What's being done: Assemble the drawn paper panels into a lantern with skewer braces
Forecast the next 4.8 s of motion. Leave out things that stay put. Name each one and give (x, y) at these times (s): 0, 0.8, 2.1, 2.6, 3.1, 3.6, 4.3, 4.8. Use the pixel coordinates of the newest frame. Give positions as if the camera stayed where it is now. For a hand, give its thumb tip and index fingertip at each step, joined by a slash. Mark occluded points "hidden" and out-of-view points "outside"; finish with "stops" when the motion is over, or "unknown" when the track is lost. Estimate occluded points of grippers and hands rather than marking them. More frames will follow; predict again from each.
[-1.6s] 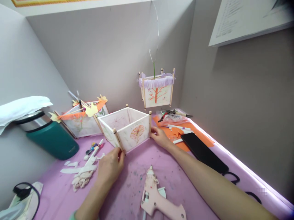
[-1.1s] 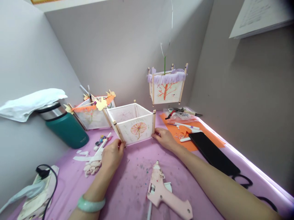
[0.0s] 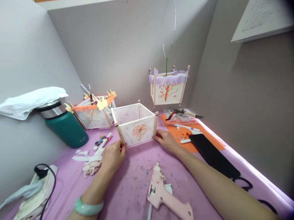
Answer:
left hand: (124, 145)/(122, 150) (129, 144)/(126, 150) (118, 139)/(119, 141) (119, 141)/(120, 145) (121, 142)/(122, 145) (122, 144)/(123, 147) (121, 141)/(123, 146) (124, 145)/(123, 148)

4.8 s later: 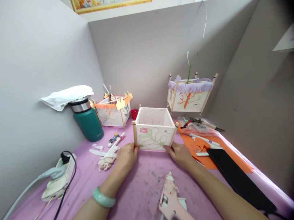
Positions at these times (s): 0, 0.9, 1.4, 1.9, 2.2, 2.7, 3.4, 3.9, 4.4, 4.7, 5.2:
left hand: (137, 146)/(135, 149) (137, 145)/(135, 150) (138, 146)/(136, 151) (137, 145)/(135, 149) (137, 143)/(136, 148) (138, 144)/(137, 149) (137, 141)/(136, 142) (136, 139)/(136, 141) (134, 138)/(136, 137) (135, 139)/(136, 138) (138, 141)/(139, 141)

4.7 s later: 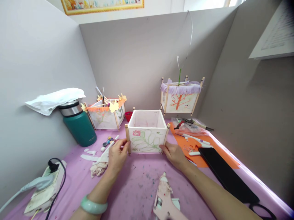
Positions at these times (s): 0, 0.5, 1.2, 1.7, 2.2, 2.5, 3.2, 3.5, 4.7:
left hand: (129, 142)/(130, 141) (132, 144)/(132, 143) (132, 144)/(132, 143) (133, 146)/(133, 150) (134, 149)/(131, 153) (133, 150)/(131, 153) (129, 149)/(129, 150) (130, 148)/(130, 147) (130, 171)/(135, 164)
right hand: (161, 145)/(162, 148) (162, 143)/(163, 145) (162, 143)/(163, 145) (163, 143)/(163, 146) (163, 143)/(163, 146) (163, 143)/(163, 145) (161, 146)/(163, 148) (162, 144)/(163, 148) (122, 94)/(125, 98)

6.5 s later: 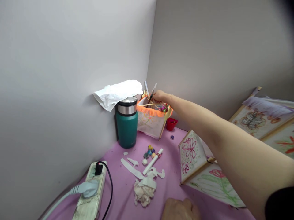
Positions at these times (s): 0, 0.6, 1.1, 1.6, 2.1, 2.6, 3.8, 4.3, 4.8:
wooden skewer: hidden hidden (164, 83) hidden outside (236, 207) outside (230, 207) (226, 202)
thin wooden skewer: hidden hidden hidden hidden hidden (226, 197) (237, 209) (265, 143) (241, 155)
wooden skewer: hidden hidden hidden hidden hidden hidden (209, 197) (213, 204) (211, 202)
right hand: (151, 100)/(152, 102) (151, 99)/(152, 101) (171, 67)/(168, 71) unknown

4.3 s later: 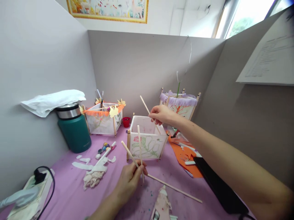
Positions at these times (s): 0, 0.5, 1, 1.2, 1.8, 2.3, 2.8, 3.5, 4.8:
wooden skewer: (141, 154) (139, 153) (138, 153) (139, 153) (136, 153) (143, 155) (159, 94) (146, 117) (147, 125)
thin wooden skewer: (151, 115) (149, 126) (149, 126) (149, 126) (166, 164) (167, 170) (168, 176) stops
wooden skewer: (132, 157) (132, 156) (132, 155) (132, 153) (128, 151) (133, 156) (117, 154) (126, 162) (126, 162)
left hand: (144, 166)/(147, 169) (142, 164)/(145, 168) (142, 163)/(144, 166) (141, 163)/(144, 166) (139, 161)/(142, 161) (143, 167)/(145, 177) (124, 152)/(129, 158) (130, 153)/(129, 150) (122, 124)/(122, 125)
right hand: (151, 116)/(152, 118) (149, 127)/(150, 129) (149, 128)/(150, 130) (150, 127)/(150, 129) (168, 166)/(171, 172) (141, 164)/(142, 170) (156, 103)/(159, 110) (147, 122)/(150, 125) (148, 128)/(152, 132)

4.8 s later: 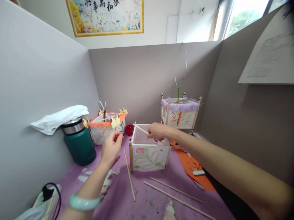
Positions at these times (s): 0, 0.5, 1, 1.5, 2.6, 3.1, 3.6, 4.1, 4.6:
wooden skewer: (149, 134) (149, 135) (150, 136) (152, 132) (152, 135) (153, 135) (152, 135) (152, 136) (149, 125)
left hand: (123, 136)/(123, 135) (135, 123)/(135, 124) (136, 124)/(136, 125) (136, 123)/(135, 126) (137, 124)/(136, 125) (138, 124)/(136, 125) (137, 124)/(136, 125) (137, 123)/(136, 126) (133, 113)/(132, 114)
right hand: (150, 138)/(154, 141) (151, 138)/(152, 137) (150, 138)/(153, 139) (150, 131)/(152, 133) (150, 134)/(155, 139) (150, 135)/(155, 139) (150, 136)/(154, 139) (151, 136)/(154, 139) (148, 126)/(150, 130)

